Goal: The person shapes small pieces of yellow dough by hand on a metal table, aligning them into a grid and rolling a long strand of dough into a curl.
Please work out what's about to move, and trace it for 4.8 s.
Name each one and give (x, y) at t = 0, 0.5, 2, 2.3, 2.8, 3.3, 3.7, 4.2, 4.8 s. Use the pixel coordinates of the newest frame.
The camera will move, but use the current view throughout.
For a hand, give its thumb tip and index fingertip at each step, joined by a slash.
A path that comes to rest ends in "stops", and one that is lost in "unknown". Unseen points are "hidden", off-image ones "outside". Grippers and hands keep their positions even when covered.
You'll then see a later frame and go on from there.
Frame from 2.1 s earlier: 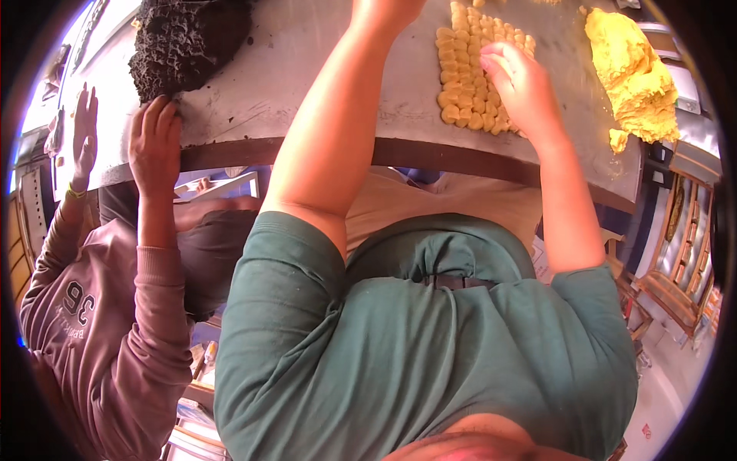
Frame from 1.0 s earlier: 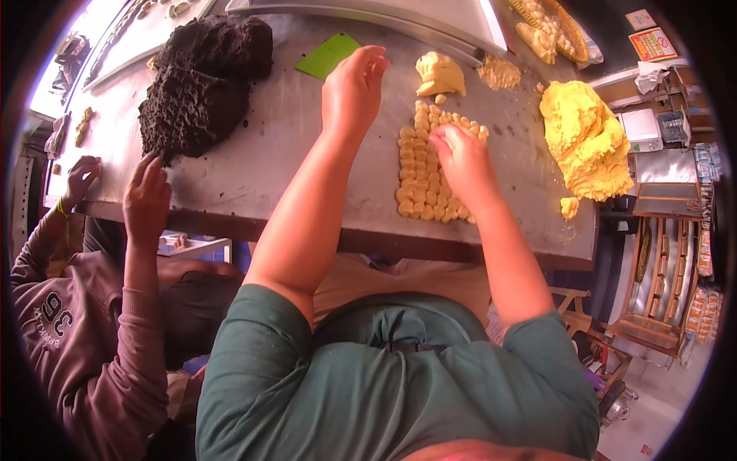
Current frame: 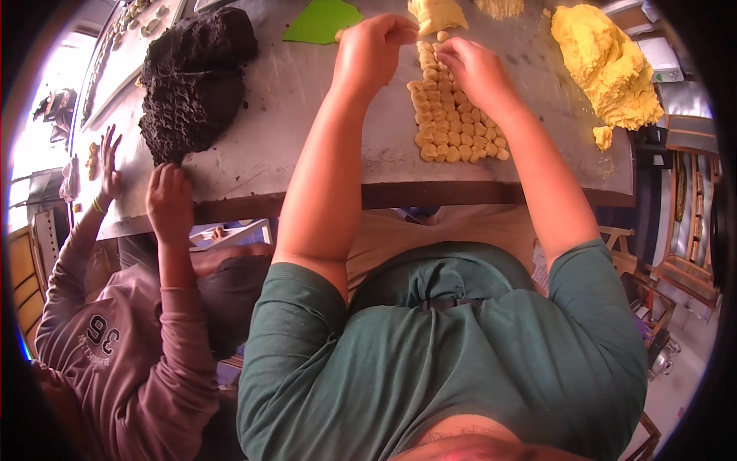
left hand: (409, 38)/(409, 29) (392, 23)/(394, 14) (402, 21)/(403, 14) (402, 20)/(404, 16) (395, 17)/(397, 14) (387, 20)/(385, 7) (406, 48)/(401, 31) (423, 107)/(417, 93) (416, 33)/(413, 21)
right hand: (442, 55)/(442, 51) (436, 45)/(438, 36) (451, 52)/(452, 42) (451, 61)/(449, 53) (453, 71)/(456, 61) (453, 79)/(456, 69) (452, 96)/(453, 84) (460, 105)/(464, 101) (462, 112)/(463, 103)

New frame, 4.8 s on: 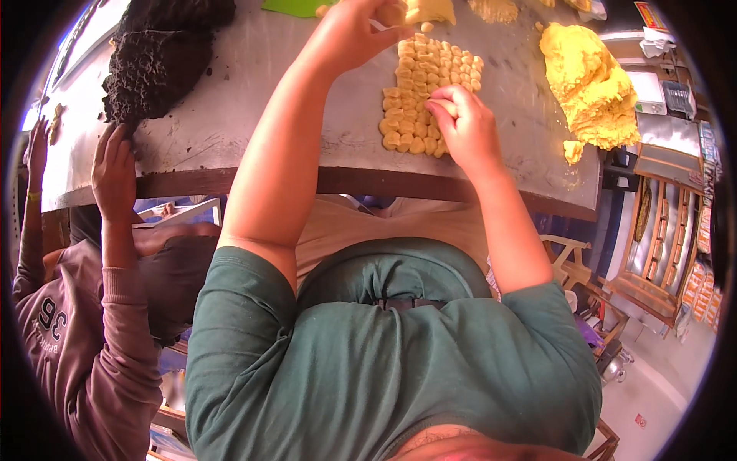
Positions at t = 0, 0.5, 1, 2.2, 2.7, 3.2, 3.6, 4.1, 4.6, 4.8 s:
thin dough strand: (444, 106) (444, 117) (438, 130) hidden (449, 134) (455, 123) hidden hidden hidden hidden
left hand: (402, 19)/(401, 7) (387, 15)/(393, 9) (378, 4)/outside (408, 36)/(407, 29) (395, 12)/(401, 6) (384, 15)/(385, 6) (373, 1)/outside (391, 87)/(390, 78) (396, 111)/(397, 94) (407, 62)/(409, 48)
right hand: (433, 105)/(436, 96) (434, 114)/(435, 104) (427, 128)/(428, 121) (433, 151)/(436, 138) (434, 132)/(440, 125) (444, 124)/(449, 116) (447, 118)/(447, 108) (446, 104)/(447, 95) (443, 92)/(448, 84) (441, 88)/(441, 79)

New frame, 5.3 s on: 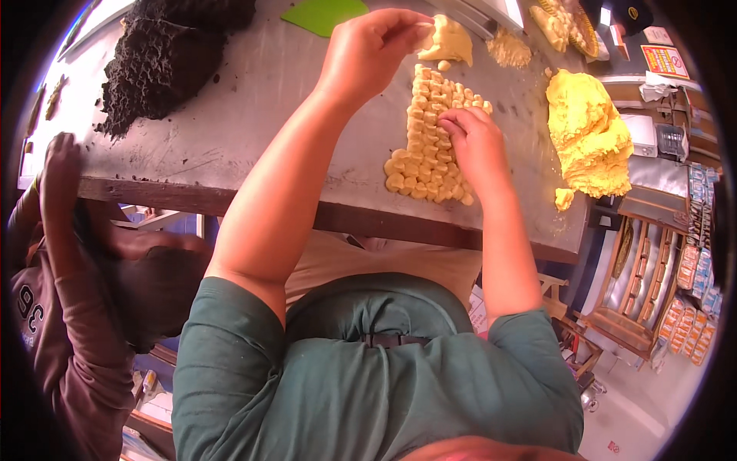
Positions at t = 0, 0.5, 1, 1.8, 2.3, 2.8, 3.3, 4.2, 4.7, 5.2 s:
small yellow dough piece: hidden hidden (392, 166) (392, 166) (392, 166) (392, 166) (392, 166) (392, 166) (401, 115) (408, 66)
small yellow dough piece: hidden hidden hidden hidden hidden (426, 61) (413, 40) (398, 48) (390, 53) (390, 53)
thin dough strand: hidden hidden hidden (463, 82) (469, 90) (468, 96) hidden hidden hidden hidden
left hand: (424, 32)/(424, 23) (413, 15)/(411, 2) (412, 28)/(409, 18) (399, 145)/(393, 134) (404, 168)/(412, 142) (430, 60)/(431, 46) (414, 40)/(415, 31) (416, 51)/(428, 34) (388, 178)/(387, 164) (412, 79)/(416, 64)
right hand: (448, 124)/(450, 116) (449, 107)/(454, 102) (451, 96)/(456, 92) (453, 81)/(456, 78) (463, 88)/(465, 84) (462, 93)/(466, 87) (463, 102)/(464, 96) (463, 121)/(465, 113) (456, 132)/(461, 124) (459, 147)/(463, 142)

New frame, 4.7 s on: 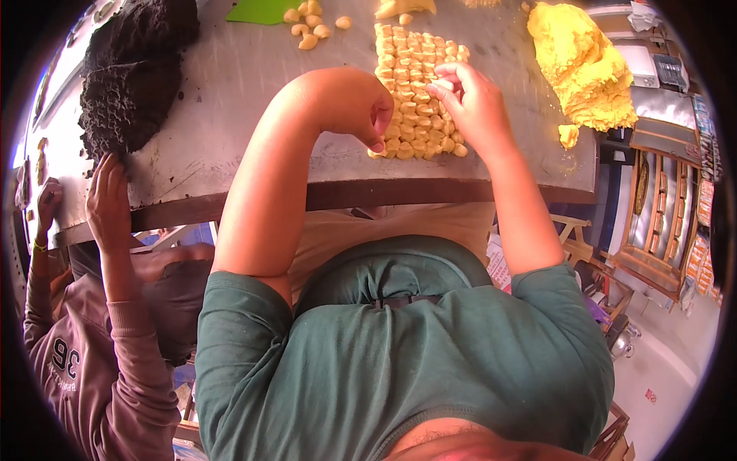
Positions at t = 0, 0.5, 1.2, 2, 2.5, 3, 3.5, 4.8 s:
small yellow dough piece: (377, 151) (377, 151) (377, 151) (377, 151) (377, 151) (377, 153) (362, 142) hidden
small yellow dough piece: (367, 80) (363, 29) outside outside hidden hidden hidden hidden
left hand: (373, 146)/(369, 132) (372, 41)/(374, 25) outside outside (375, 69)/(368, 46) (376, 157)/(366, 139) (357, 130)/(361, 119) (364, 140)/(368, 129)
right hand: (436, 84)/(439, 76) (442, 100)/(445, 93) (449, 130)/(448, 122) (435, 156)/(438, 148) (446, 151)/(451, 141) (447, 130)/(453, 121) (453, 112)/(451, 101) (480, 5)/(478, 2)

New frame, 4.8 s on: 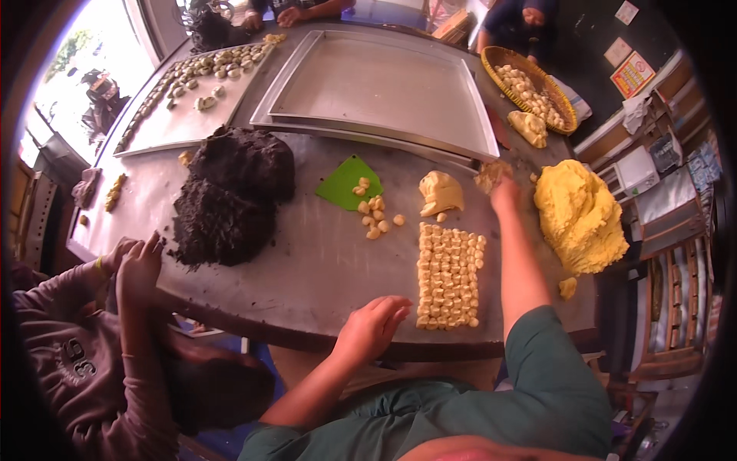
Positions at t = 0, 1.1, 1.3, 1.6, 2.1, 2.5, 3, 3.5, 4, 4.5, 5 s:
left hand: (406, 312)/(409, 304) (392, 306)/(394, 300) (383, 302)/(386, 296) (398, 298)/(401, 289) (402, 299)/(403, 290) (388, 299)/(393, 291) (381, 295)/(385, 289) (377, 288)/(382, 281) (376, 292)/(379, 283) (371, 265)/(369, 254) (415, 216)/(396, 208)
right hand: (500, 182)/(499, 178) (484, 186)/(484, 177) (477, 184)/(475, 181) (491, 184)/(491, 186) (479, 188)/(479, 188) (484, 200)/(482, 190) (482, 187)/(481, 176) (493, 205)/(490, 190) (494, 226)/(494, 215) (518, 214)/(524, 202) (494, 210)/(493, 199)

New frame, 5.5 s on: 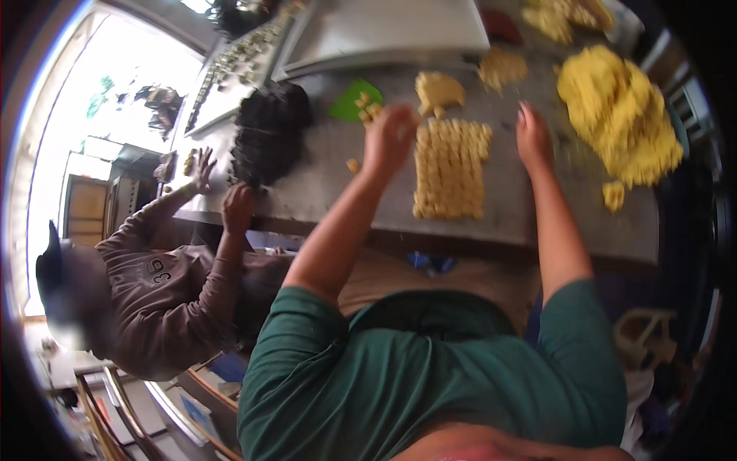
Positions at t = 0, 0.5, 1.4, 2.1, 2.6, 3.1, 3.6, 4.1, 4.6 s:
small yellow dough piece: (405, 129) (393, 207) hidden hidden (346, 160) stops
pale bit of rolled dough: hidden hidden hidden (538, 164) (530, 167) (529, 159) (514, 166) (526, 171) (530, 172)
left hand: (414, 131)/(405, 117) (390, 215)/(393, 206) (384, 194)/(382, 179) (374, 193)/(373, 181) (352, 161)/(339, 149) (391, 146)/(389, 143) (412, 140)/(402, 133) (395, 192)/(397, 180) (391, 187)/(392, 174)
right hand: (519, 117)/(521, 106) (519, 166)/(518, 143) (521, 177)/(521, 162) (540, 160)/(543, 149) (524, 165)/(535, 147) (532, 162)/(530, 150) (508, 169)/(510, 154) (522, 169)/(521, 156) (535, 168)/(530, 159)

